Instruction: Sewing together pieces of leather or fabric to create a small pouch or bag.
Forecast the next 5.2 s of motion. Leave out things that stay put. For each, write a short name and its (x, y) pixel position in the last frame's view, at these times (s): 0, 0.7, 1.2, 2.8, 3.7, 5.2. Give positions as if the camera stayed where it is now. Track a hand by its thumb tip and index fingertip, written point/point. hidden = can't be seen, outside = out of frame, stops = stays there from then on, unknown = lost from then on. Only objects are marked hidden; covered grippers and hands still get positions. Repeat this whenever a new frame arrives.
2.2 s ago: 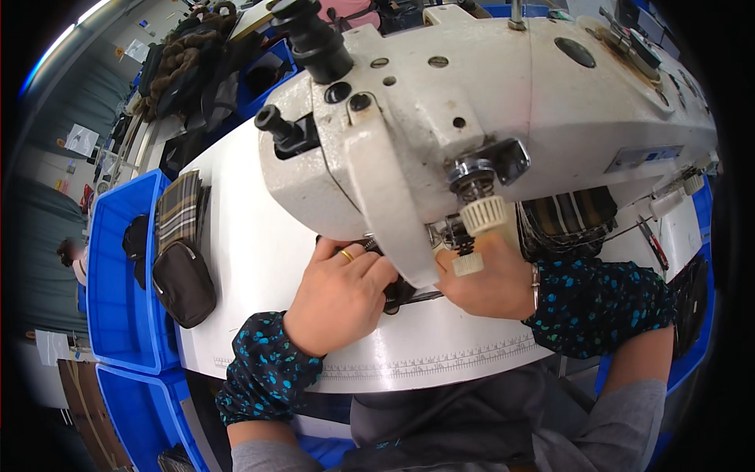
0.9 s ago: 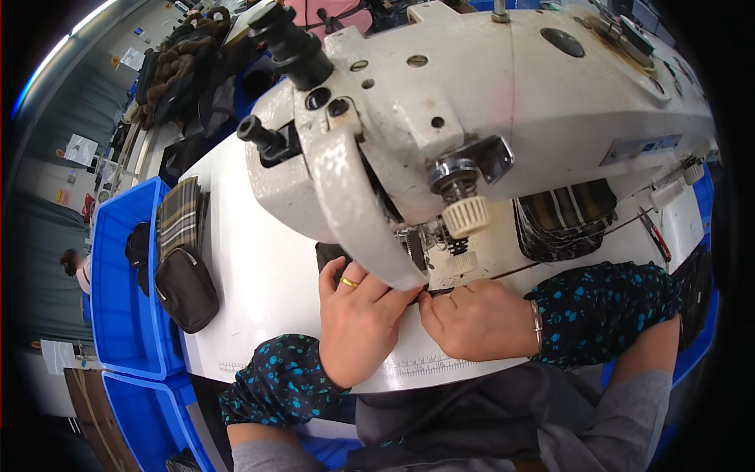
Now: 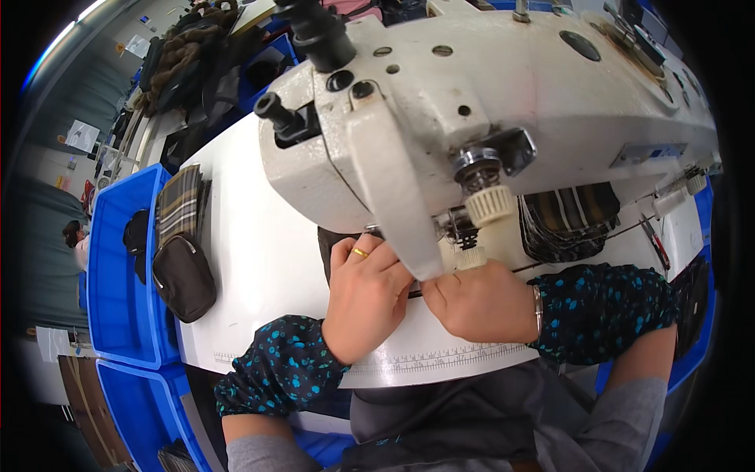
dark brown zip pouch: (356, 257) (354, 246) (349, 242) (377, 278) (377, 282) (380, 286)
left hand: (406, 277)/(420, 267) (376, 272)/(406, 251) (388, 270)/(419, 246) (391, 245)/(409, 232) (396, 247)/(407, 235) (388, 244)/(388, 221)
right hand: (446, 299)/(451, 292) (449, 285)/(452, 281) (449, 282)/(450, 279) (438, 258)/(458, 256) (434, 262)/(430, 256) (446, 286)/(424, 262)

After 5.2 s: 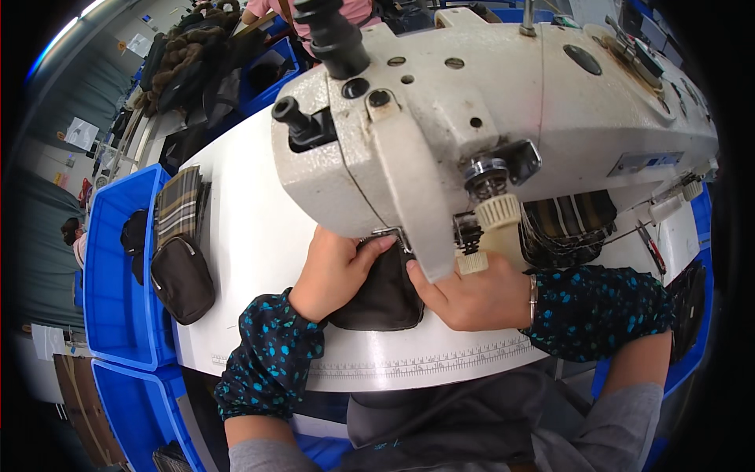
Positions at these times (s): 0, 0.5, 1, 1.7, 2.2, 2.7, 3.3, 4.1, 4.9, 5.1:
dark brown zip pouch: (377, 290) (383, 298) (384, 288) (385, 261) (434, 375) (682, 346) (689, 333) hidden hidden hidden
plaid fabric panel: (567, 215) (567, 215) (567, 215) (567, 215) (567, 215) (567, 215) (554, 200) (371, 275) (365, 260) (365, 260)
left hand: (386, 249)/(386, 227) (380, 260)/(386, 233) (386, 287)/(407, 254) (375, 234)/(371, 239) (322, 205)/(323, 203) (328, 197)/(325, 202) (353, 219)/(347, 220) (367, 253)/(331, 238) (167, 259)/(154, 263) (167, 258)/(161, 258)
right hand: (442, 291)/(421, 267) (437, 299)/(435, 283) (434, 300)/(434, 285) (436, 272)/(423, 250) (497, 364)/(502, 360) (674, 346)/(675, 348) (551, 211)/(562, 203) (402, 316)/(409, 305) (422, 308)/(401, 280) (422, 307)/(403, 279)

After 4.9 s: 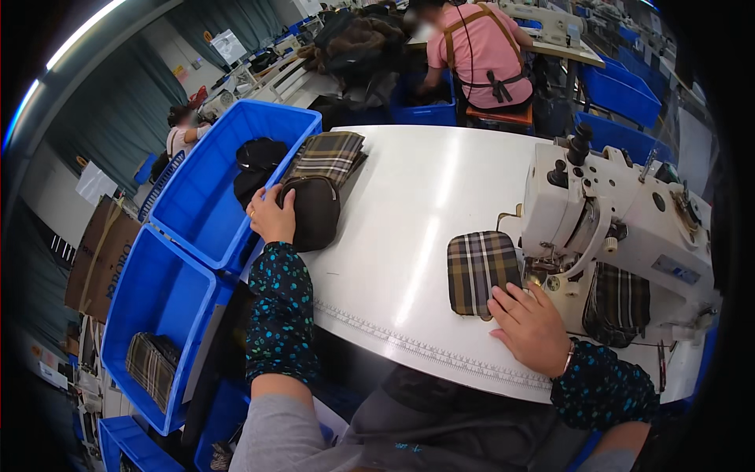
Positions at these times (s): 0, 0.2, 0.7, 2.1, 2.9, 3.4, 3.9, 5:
dark brown zip pouch: (309, 212) (310, 212) (304, 211) (465, 429) (442, 371) (436, 355) (421, 345) (471, 318)
left hand: (291, 190)/(275, 186) (290, 189)/(284, 186) (290, 180)/(286, 179) (430, 433)/(435, 428) (396, 307)/(423, 334) (422, 300)/(419, 306) (424, 292)/(422, 300) (498, 288)/(506, 278)
right hand: (495, 334)/(493, 305) (495, 333)/(495, 304) (491, 330)/(491, 305) (470, 420)/(473, 427) (472, 385)/(471, 379) (478, 365)/(467, 368) (505, 322)/(505, 300) (514, 345)/(525, 343)

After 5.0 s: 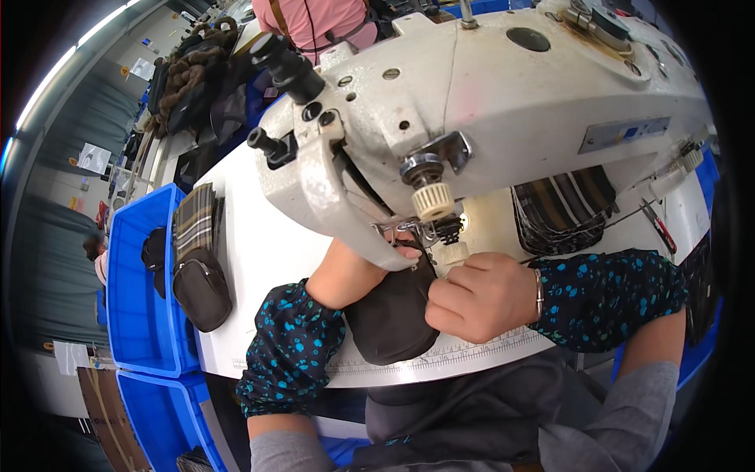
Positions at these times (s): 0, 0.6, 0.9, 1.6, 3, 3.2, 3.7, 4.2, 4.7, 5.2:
dark brown zip pouch: (389, 307) (393, 305) (392, 306) (379, 279) (391, 263) (387, 260) (382, 252) (380, 251) (376, 249) (374, 260)
left hand: (404, 256)/(406, 241) (405, 247)/(393, 230) (408, 243)/(395, 231) (388, 220)/(388, 193) (395, 267)/(388, 233) (390, 280)/(399, 244) (392, 270)/(388, 260) (413, 274)/(403, 242) (413, 268)/(411, 256) (413, 275)/(416, 262)
right hand: (452, 313)/(461, 307) (453, 308)/(459, 296) (453, 308)/(463, 299) (442, 281)/(437, 270) (437, 261)/(441, 253) (431, 259)/(445, 247) (437, 264)/(430, 257) (439, 258)/(429, 253) (447, 263)/(434, 257) (451, 296)/(453, 290)

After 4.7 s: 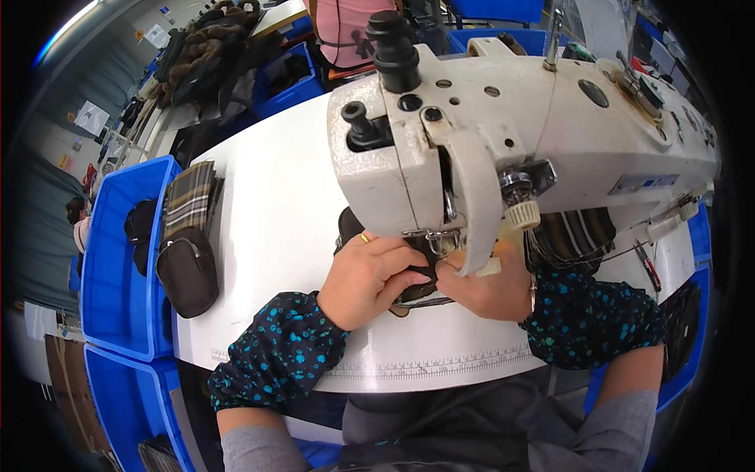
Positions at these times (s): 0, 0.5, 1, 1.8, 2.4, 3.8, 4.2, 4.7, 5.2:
dark brown zip pouch: (385, 254) (381, 264) (389, 252) (387, 250) (395, 253) (385, 287) (385, 293) (374, 279) (375, 266)
left hand: (421, 277)/(421, 265) (419, 284)/(425, 271) (404, 256)/(409, 234) (416, 255)/(415, 226) (407, 257)/(411, 240) (399, 244)/(399, 218) (399, 249)/(394, 225) (407, 317)/(431, 278) (412, 288)/(425, 257)
right hand: (452, 277)/(441, 269) (452, 309)/(454, 303) (451, 289)/(454, 288) (438, 260)/(432, 253) (458, 286)/(453, 272) (460, 282)/(466, 279) (441, 315)/(445, 302) (446, 320)/(438, 299) (447, 306)/(446, 293)

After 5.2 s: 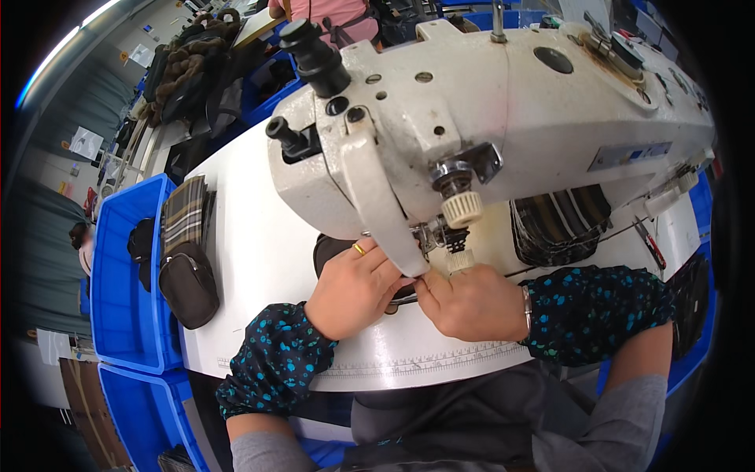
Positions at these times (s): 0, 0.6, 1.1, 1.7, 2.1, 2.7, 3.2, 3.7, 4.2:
dark brown zip pouch: (363, 265) (369, 257) (373, 255) (372, 253) (366, 257) (360, 262) (355, 265) (359, 264) (354, 253)
left hand: (402, 284)/(411, 252) (393, 280)/(395, 249) (400, 279)/(395, 263) (399, 279)/(389, 252) (408, 275)/(413, 252) (403, 282)/(408, 267) (397, 285)/(405, 269) (403, 285)/(407, 269) (404, 265)/(406, 252)
right hand: (440, 301)/(437, 287) (436, 261)/(422, 246) (446, 263)/(447, 263) (446, 262)/(436, 256) (441, 269)/(438, 265) (441, 304)/(443, 298) (435, 302)/(435, 288) (440, 307)/(441, 295) (443, 290)/(447, 285)

